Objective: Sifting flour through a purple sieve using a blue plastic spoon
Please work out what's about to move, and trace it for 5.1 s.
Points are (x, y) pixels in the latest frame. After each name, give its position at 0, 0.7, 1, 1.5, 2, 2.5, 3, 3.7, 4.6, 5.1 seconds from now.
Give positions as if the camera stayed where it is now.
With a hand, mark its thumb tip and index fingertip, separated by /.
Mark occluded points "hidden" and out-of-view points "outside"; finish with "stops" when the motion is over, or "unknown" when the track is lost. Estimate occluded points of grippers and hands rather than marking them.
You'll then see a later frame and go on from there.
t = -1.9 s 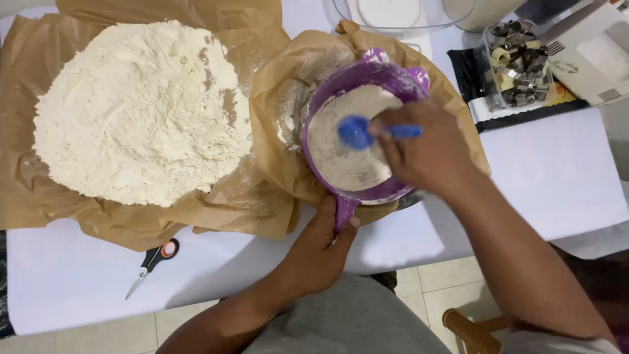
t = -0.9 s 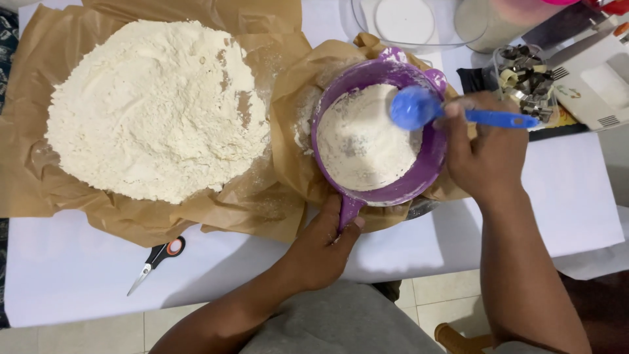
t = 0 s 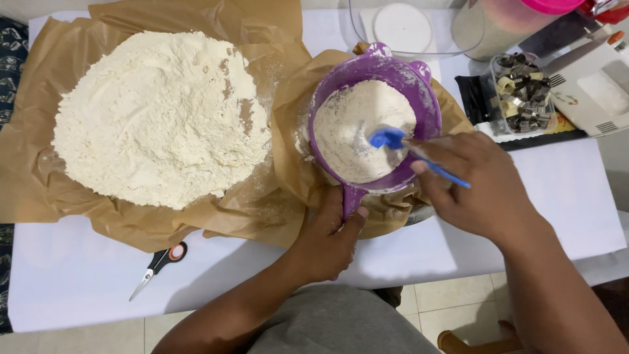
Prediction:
purple sieve: (374, 124) (385, 109) (401, 126) (390, 122) (396, 132) (388, 123) (386, 132) (394, 134) (392, 135) (393, 142)
blue plastic spoon: (415, 152) (454, 136) (440, 107) (383, 128) (429, 113) (438, 159) (400, 136) (446, 122) (411, 142) (409, 133)
left hand: (363, 209)/(364, 190) (375, 205)/(368, 196) (390, 217)/(391, 212) (375, 202)/(377, 197) (375, 210)/(375, 204) (375, 205)/(373, 205) (379, 222)/(372, 219) (379, 214)/(378, 209) (379, 215)/(379, 208) (380, 223)/(379, 212)
right hand: (416, 167)/(408, 145) (456, 149)/(456, 145) (435, 117)/(440, 111) (403, 142)/(396, 140) (443, 138)/(434, 123) (460, 151)/(447, 165) (425, 113)/(405, 126) (474, 97)/(451, 117) (432, 148)/(423, 152) (421, 140)/(425, 152)

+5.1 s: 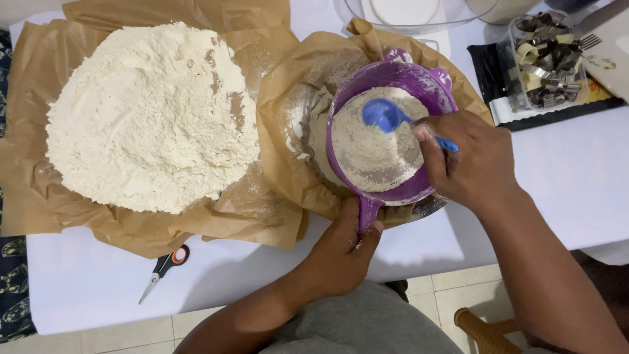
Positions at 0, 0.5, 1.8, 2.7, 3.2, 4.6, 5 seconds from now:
purple sieve: (390, 133) (392, 129) (386, 136) (386, 121) (382, 118) (393, 138) (391, 132)
blue plastic spoon: (408, 121) (408, 137) (398, 157) (449, 120) (409, 180) (453, 122) (447, 118)
left hand: (378, 223)/(378, 210) (376, 219)/(378, 212) (370, 223)/(376, 208) (367, 219)/(371, 197) (383, 224)/(377, 208) (375, 235)/(377, 208) (368, 227)/(371, 203)
right hand: (421, 129)/(427, 141) (432, 137)/(422, 149) (410, 141)/(405, 155) (455, 147)/(450, 135) (437, 170)/(410, 177) (496, 110)/(472, 118) (481, 125)/(466, 122)

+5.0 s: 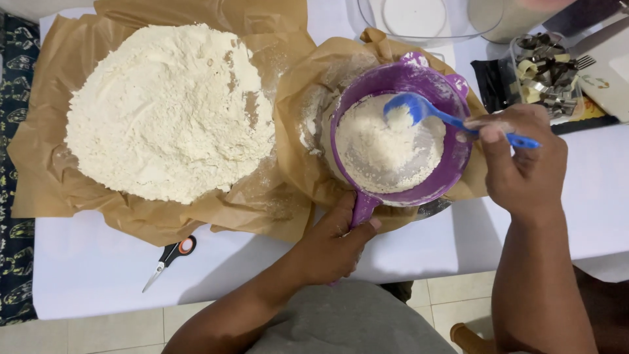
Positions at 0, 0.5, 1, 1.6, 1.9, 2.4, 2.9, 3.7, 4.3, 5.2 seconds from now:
purple sieve: (401, 134) (402, 125) (395, 123) (387, 112) (387, 119) (379, 108) (392, 122) (401, 128) (399, 129) (381, 111)
blue plastic spoon: (454, 122) (444, 98) (435, 117) (501, 114) (506, 123) (515, 125) (492, 126) (417, 126) (403, 144) (417, 147)
left hand: (376, 223)/(379, 201) (375, 219)/(375, 187) (370, 212)/(369, 186) (365, 208)/(365, 195) (368, 206)/(366, 192) (365, 203)/(362, 189) (373, 213)/(376, 205) (380, 218)/(382, 205) (378, 214)/(381, 191) (365, 203)/(365, 209)
right hand: (487, 128)/(472, 127) (469, 115)/(452, 116) (456, 145)/(446, 137) (556, 140)/(529, 130) (563, 149)/(542, 146) (576, 151)/(545, 142) (540, 141)/(510, 134) (448, 118)/(435, 128) (427, 130)/(427, 161) (499, 126)/(510, 149)

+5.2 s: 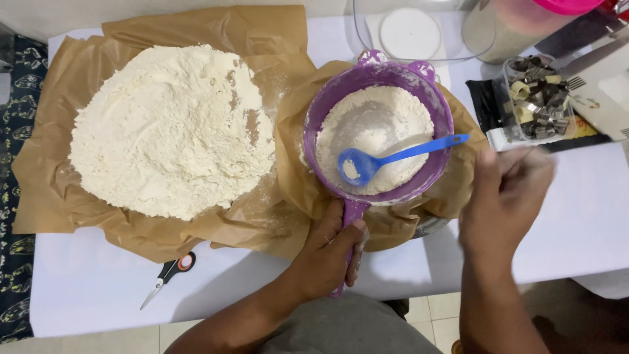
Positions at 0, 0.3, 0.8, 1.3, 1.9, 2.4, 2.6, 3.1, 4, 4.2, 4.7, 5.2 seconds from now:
purple sieve: (378, 133) (386, 133) (401, 139) (379, 145) (379, 142) (373, 149) (377, 148) (386, 148) stops
blue plastic spoon: (398, 156) (398, 156) (398, 156) (398, 156) (427, 161) (408, 134) (392, 124) (394, 147) (364, 171) (380, 171) (362, 183) (350, 192)
left hand: (363, 222)/(363, 228) (372, 227)/(376, 228) (393, 257)/(386, 255) (390, 295)/(378, 285) (424, 161)/(407, 152) (414, 137)/(430, 115) (392, 128)/(400, 134) (357, 157)/(399, 155) (357, 174)/(359, 163) (380, 171)/(378, 161) (356, 192)/(361, 186) (303, 199)/(325, 194)
right hand: (493, 149)/(504, 171) (388, 219)/(375, 238) (385, 208)/(351, 230) (390, 214)/(386, 246) (400, 223)/(404, 245) (399, 229)/(407, 253) (402, 226)/(407, 248) (409, 224)/(416, 253) (415, 222)/(425, 254) (409, 223)/(417, 253) (417, 229)/(421, 250) (411, 222)/(418, 245)

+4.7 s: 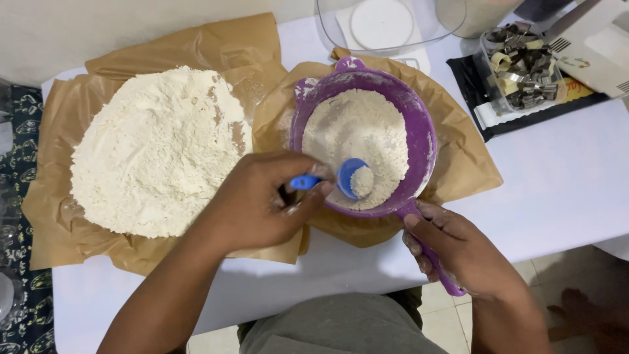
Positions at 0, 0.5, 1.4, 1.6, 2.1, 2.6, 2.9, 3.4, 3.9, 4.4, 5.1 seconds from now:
purple sieve: (364, 143) (367, 139) (376, 134) (388, 127) (364, 134) (364, 124) (354, 127) (361, 130) (366, 126) (358, 125) (362, 116)
blue plastic spoon: (332, 180) (331, 189) (367, 102) (344, 133) (368, 104) (346, 152) (347, 94) (348, 175) (351, 94) (331, 162) (306, 140)
left hand: (328, 189)/(334, 182) (286, 203)/(307, 195) (335, 137)/(357, 101) (308, 166)/(335, 130) (332, 134)/(356, 102) (294, 172)/(342, 144) (304, 126)/(341, 90) (297, 190)/(341, 170) (318, 110)/(355, 80) (289, 186)/(311, 170) (276, 157)/(290, 160)
right hand: (404, 217)/(412, 237) (400, 211)/(410, 233) (404, 204)/(415, 242) (414, 200)/(421, 234) (393, 205)/(407, 236) (398, 195)/(383, 209) (393, 197)/(404, 227) (401, 200)/(378, 205) (401, 197)/(380, 201) (395, 194)/(396, 212) (399, 190)/(392, 203)

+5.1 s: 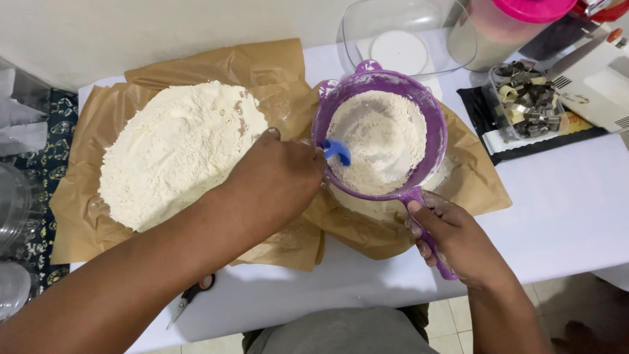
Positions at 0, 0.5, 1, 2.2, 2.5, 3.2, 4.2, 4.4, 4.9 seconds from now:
blue plastic spoon: (328, 152) (353, 94) (401, 124) (375, 162) (369, 171) (356, 120) (348, 164) (363, 152) (371, 150)
left hand: (301, 166)/(312, 170) (326, 125)/(332, 128) (369, 155)/(381, 143) (342, 178)/(347, 184) (344, 174)/(342, 177) (324, 137)/(320, 147) (317, 188)/(331, 175) (328, 179)/(344, 159) (339, 177)/(357, 157)
right hand: (412, 205)/(404, 217) (396, 202)/(398, 232) (401, 203)/(399, 228) (407, 204)/(406, 231) (400, 211)/(401, 240) (397, 209)/(399, 238) (399, 209)/(397, 230) (400, 209)/(395, 226) (398, 211)/(396, 222)

